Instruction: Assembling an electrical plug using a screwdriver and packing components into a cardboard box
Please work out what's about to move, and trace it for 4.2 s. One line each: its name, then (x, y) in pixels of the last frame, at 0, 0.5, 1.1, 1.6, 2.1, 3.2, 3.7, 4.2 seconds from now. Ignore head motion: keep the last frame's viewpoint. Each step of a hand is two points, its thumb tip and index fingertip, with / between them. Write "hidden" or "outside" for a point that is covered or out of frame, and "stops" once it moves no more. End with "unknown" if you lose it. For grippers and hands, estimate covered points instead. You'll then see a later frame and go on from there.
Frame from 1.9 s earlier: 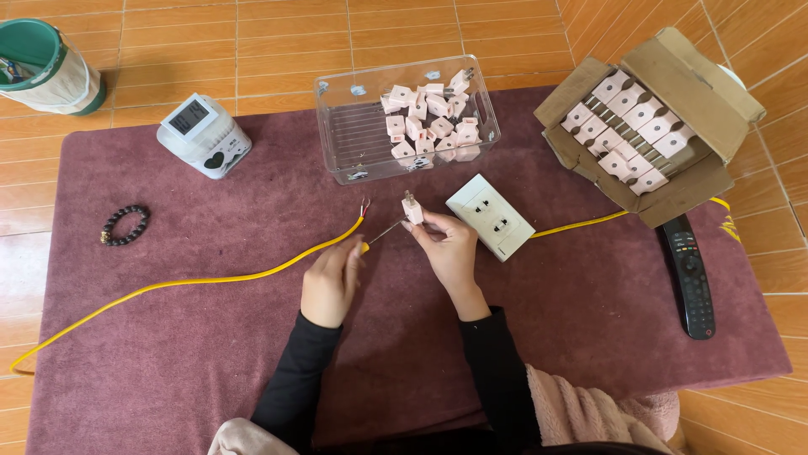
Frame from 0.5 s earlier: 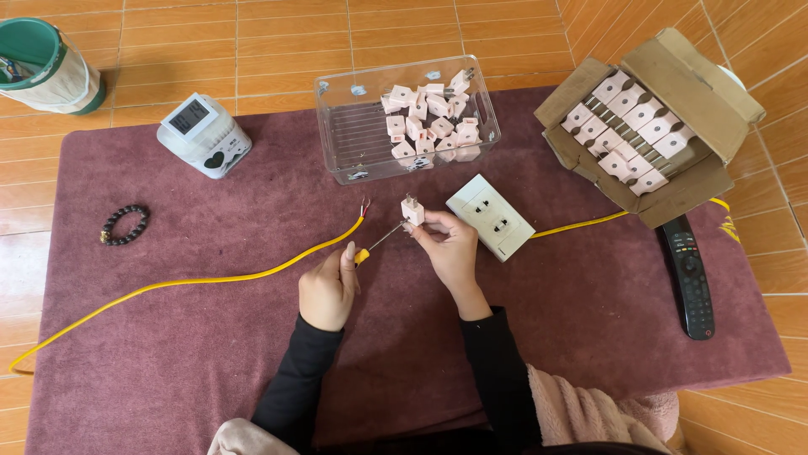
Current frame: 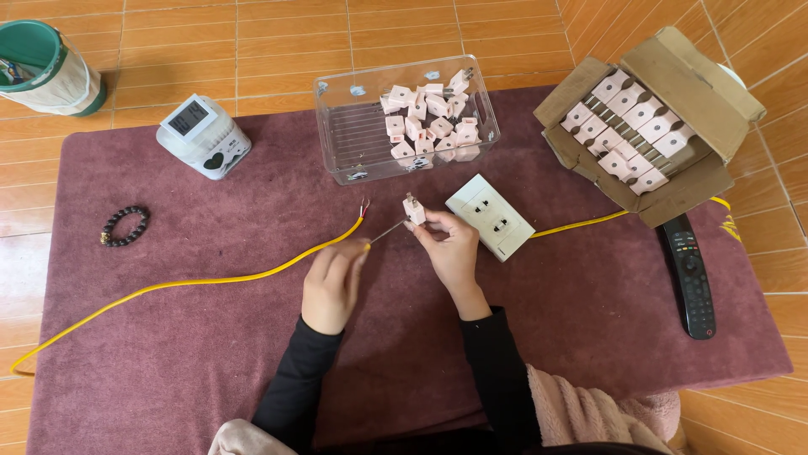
left hand: (361, 252)/(364, 247) (364, 251)/(363, 242) (362, 251)/(367, 242) (365, 252)/(362, 238) (346, 246)/(349, 229) (359, 254)/(379, 247) stops

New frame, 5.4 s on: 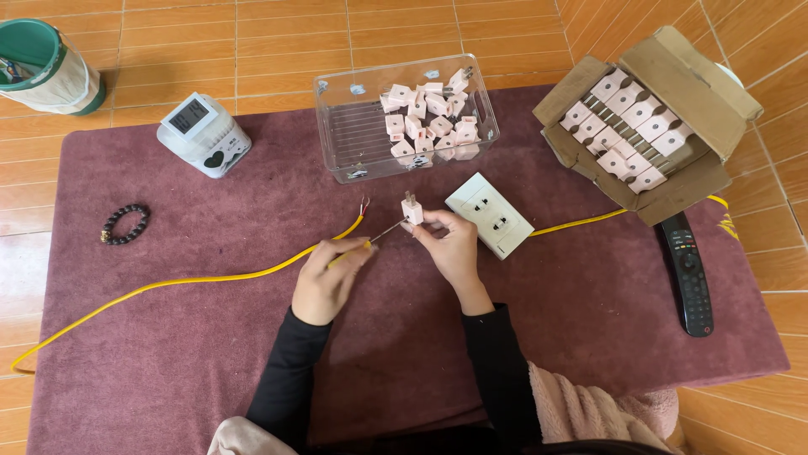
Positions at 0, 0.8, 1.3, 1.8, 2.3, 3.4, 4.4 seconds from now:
yellow and blue screwdriver: (366, 245) (356, 243) (312, 228) (309, 229) (311, 227) (310, 229) (295, 221)
pink electrical plug: (412, 210) (409, 209) (449, 152) (663, 95) (664, 170) hidden (441, 289)
left hand: (365, 255)/(375, 248) (356, 250)/(360, 252) (313, 236)/(310, 220) (312, 235)/(307, 220) (312, 234)/(307, 219) (314, 236)/(308, 219) (365, 259)/(367, 248)
right hand: (409, 228)/(418, 212) (409, 227)/(417, 211) (441, 155)/(444, 157) (633, 98)/(695, 78) (671, 186)/(677, 161) (678, 154)/(680, 161) (682, 167)/(728, 146)

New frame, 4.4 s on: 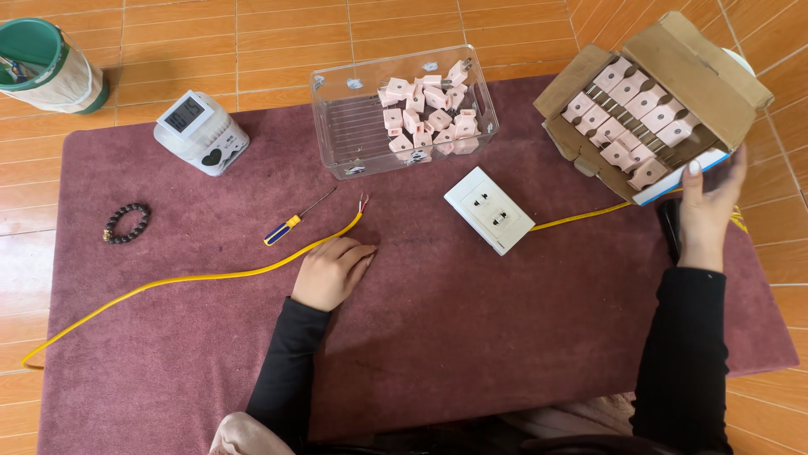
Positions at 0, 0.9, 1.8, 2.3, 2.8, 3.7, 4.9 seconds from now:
cardboard box of plugs with blue lid: (639, 123) (405, 249) (379, 271) (385, 272) (385, 272) (385, 272) (395, 279)
pink electrical plug: (616, 154) (616, 154) (616, 154) (527, 204) (443, 252) stops
left hand: (367, 259)/(370, 249) (308, 261)/(309, 256) (368, 283)/(369, 285) (407, 296)/(398, 289) (431, 260)/(436, 243) (424, 254)/(432, 247) (322, 259)/(325, 248)
right hand: (690, 163)/(738, 141) (480, 226)/(478, 217) (439, 289)/(455, 205) (477, 270)/(454, 222) (481, 260)/(450, 232) (487, 237)/(478, 213) (459, 255)/(453, 219)

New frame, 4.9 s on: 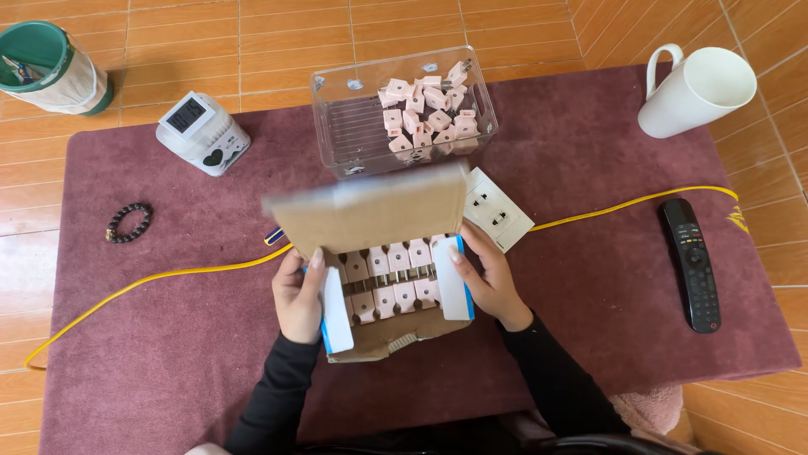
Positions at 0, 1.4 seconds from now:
cardboard box of plugs with blue lid: (389, 276) (375, 226)
left hand: (317, 256)/(320, 245) (341, 263)/(347, 251)

